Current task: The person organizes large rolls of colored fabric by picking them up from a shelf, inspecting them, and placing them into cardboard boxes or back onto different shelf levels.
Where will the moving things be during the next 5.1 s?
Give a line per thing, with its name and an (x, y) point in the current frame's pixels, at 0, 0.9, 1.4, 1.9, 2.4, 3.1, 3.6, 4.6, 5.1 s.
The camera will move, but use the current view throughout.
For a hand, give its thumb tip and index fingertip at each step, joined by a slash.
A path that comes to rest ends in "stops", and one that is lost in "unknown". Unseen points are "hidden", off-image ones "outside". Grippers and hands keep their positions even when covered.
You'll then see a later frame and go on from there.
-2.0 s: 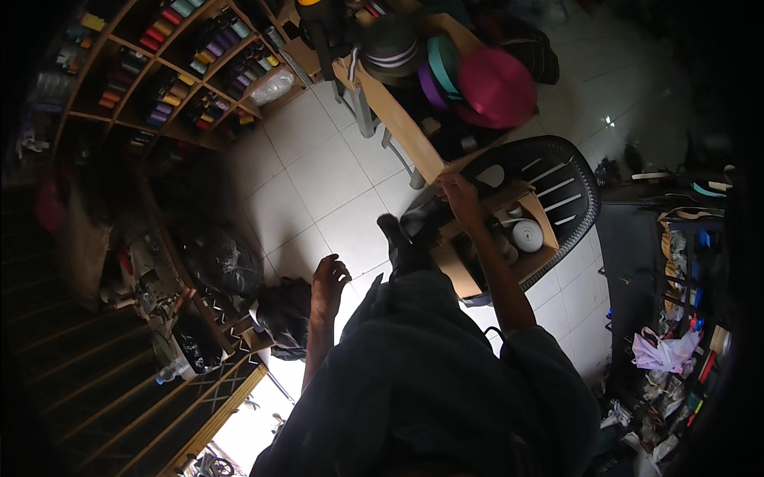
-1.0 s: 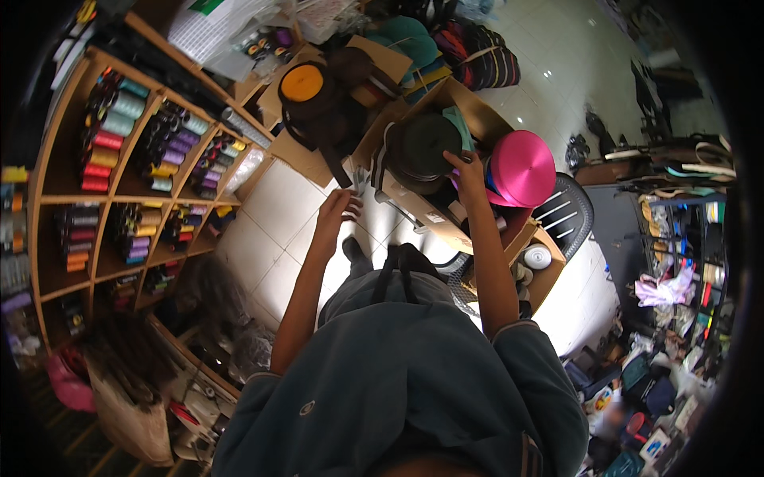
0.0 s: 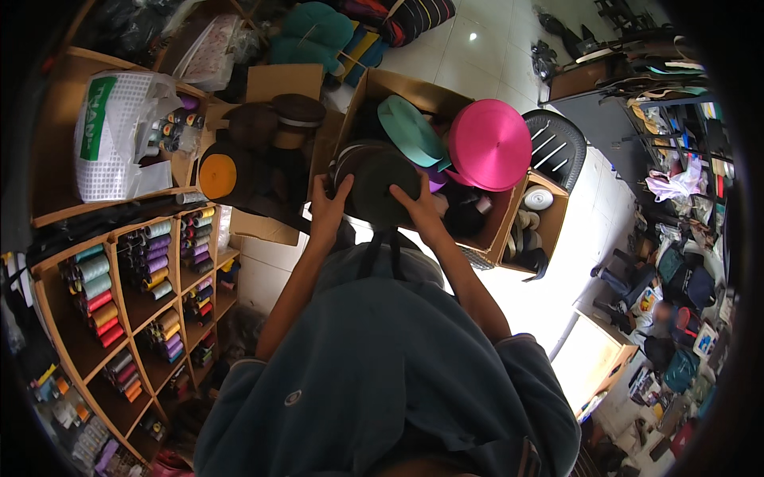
pink webbing roll: (489, 144) (496, 147) (498, 152) (503, 176) (504, 212) (545, 251) (545, 261) (554, 403) (562, 431)
left hand: (355, 180)/(336, 174) (365, 186)/(323, 156) (380, 180)/(359, 148) (466, 188)/(446, 153) (497, 216)/(485, 173) (510, 259)/(534, 226) (514, 259)/(554, 215) (547, 398)/(593, 386) (573, 427)/(602, 412)
right hand: (392, 187)/(408, 174) (508, 177)/(499, 163) (514, 183)/(504, 167) (513, 210)/(502, 193) (490, 248)/(477, 225) (574, 250)/(554, 224) (552, 285)/(567, 248) (531, 406)/(562, 395) (542, 425)/(557, 413)

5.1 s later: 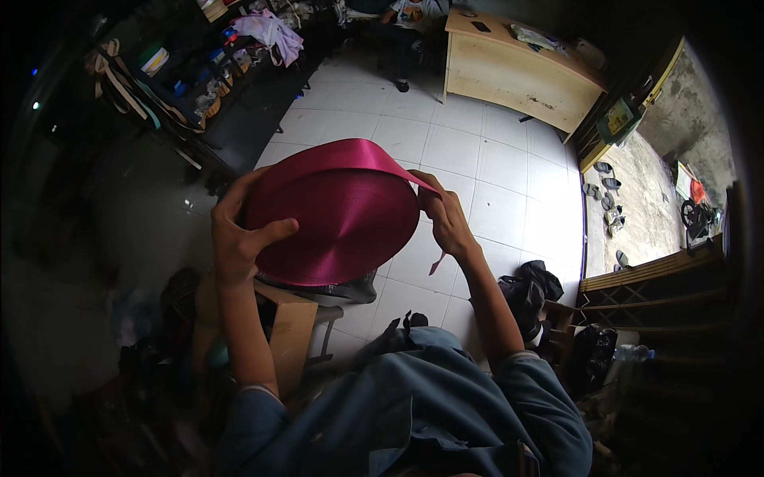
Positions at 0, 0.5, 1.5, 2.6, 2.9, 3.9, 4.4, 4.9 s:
pink webbing roll: (334, 218) (432, 80) (453, 7) outside outside outside outside outside
left hand: (295, 223)/(276, 169) (372, 116)/(348, 99) (435, 64)/(438, 68) (325, 5)/(314, 3) outside (267, 1)/(260, 3) outside outside/(215, 2)
right hand: (428, 197)/(409, 175) (460, 152)/(437, 145) (482, 40)/(463, 37) (361, 5)/(350, 11) (341, 3)/(332, 10) outside outside outside

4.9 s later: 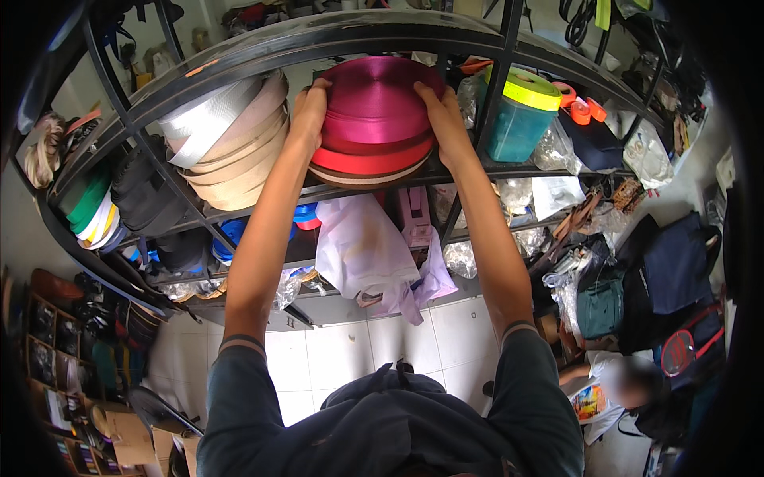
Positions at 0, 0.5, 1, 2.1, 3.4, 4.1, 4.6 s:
pink webbing roll: (376, 101) (374, 108) (370, 109) (151, 398) hidden hidden hidden
left hand: (324, 81)/(330, 87) (302, 90)/(306, 101) (304, 90)/(302, 95) outside unknown
right hand: (419, 83)/(424, 80) (400, 97)/(415, 102) (425, 93)/(424, 98) (197, 474)/(197, 476) unknown

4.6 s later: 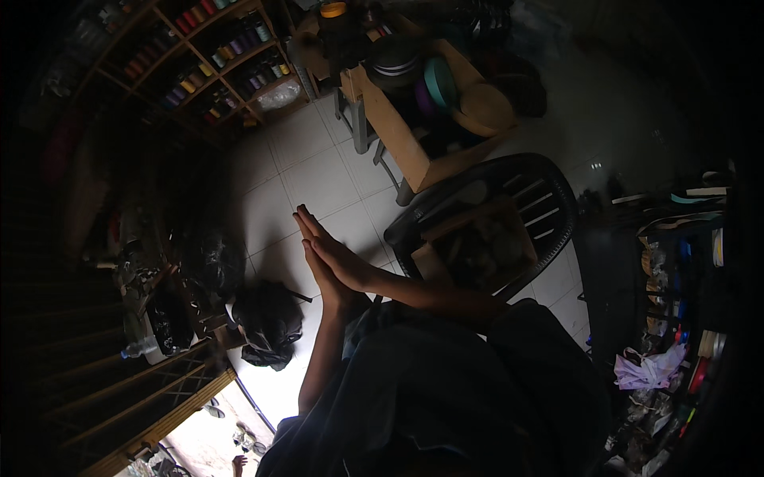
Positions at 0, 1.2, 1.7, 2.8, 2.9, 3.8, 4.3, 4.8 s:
tan webbing roll: (485, 107) (485, 107) (485, 107) (494, 112) (494, 113) (519, 146) (451, 372) (456, 449)
left hand: (303, 245)/(295, 216) (434, 97)/(436, 86) (457, 128)/(450, 137) (479, 113)/(472, 107) (479, 115)/(472, 109) (507, 143)/(514, 143) (487, 319)/(497, 316) (494, 401)/(488, 404)
right hand: (314, 241)/(304, 210) (414, 110)/(433, 105) (496, 140)/(500, 154) (482, 133)/(489, 154) (481, 134)/(489, 156) (460, 179)/(473, 209) (414, 356)/(418, 366) (426, 427)/(427, 433)

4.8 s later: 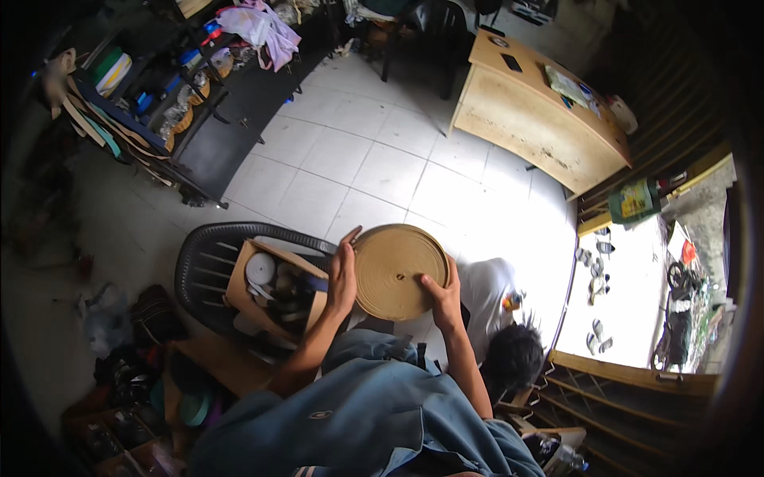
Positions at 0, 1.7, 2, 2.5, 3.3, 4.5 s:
tan webbing roll: (400, 273) (316, 37) (295, 26) (270, 13) (227, 33) (218, 40)
left hand: (344, 244)/(358, 231) (303, 51)/(288, 56) (278, 37)/(275, 40) (249, 24)/(249, 30) (210, 42)/(209, 46) (200, 51)/(200, 57)
right hand: (421, 277)/(433, 253) (335, 31)/(330, 35) (310, 23)/(309, 25) (284, 6)/(279, 9) outside outside

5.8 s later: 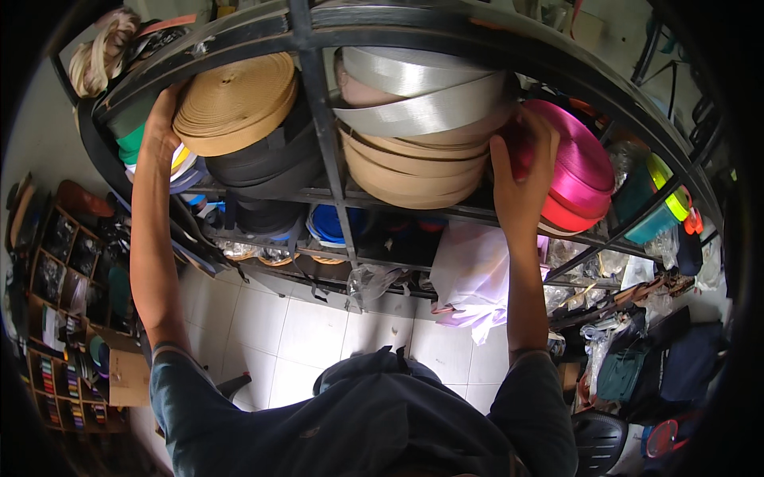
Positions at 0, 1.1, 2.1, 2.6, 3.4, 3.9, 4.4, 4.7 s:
tan webbing roll: (235, 104) (249, 98) stops
silver webbing roll: (418, 83) (418, 83) (453, 91) (454, 91) (451, 89) (467, 91) (495, 99) (510, 106)
left hand: (188, 79)/(204, 77) (395, 148)/(341, 89) (410, 136)/(393, 56) (414, 125)/(405, 95) (407, 76)/(376, 48) (426, 124)/(403, 87) (415, 140)/(414, 100) (427, 150)/(435, 134)
right hand: (494, 139)/(522, 108) (525, 93)/(526, 78) (525, 62)/(518, 53) (534, 69)/(522, 69) (530, 72)/(511, 73) (534, 77)/(529, 64) (573, 78)/(555, 68) (579, 96)/(570, 88)

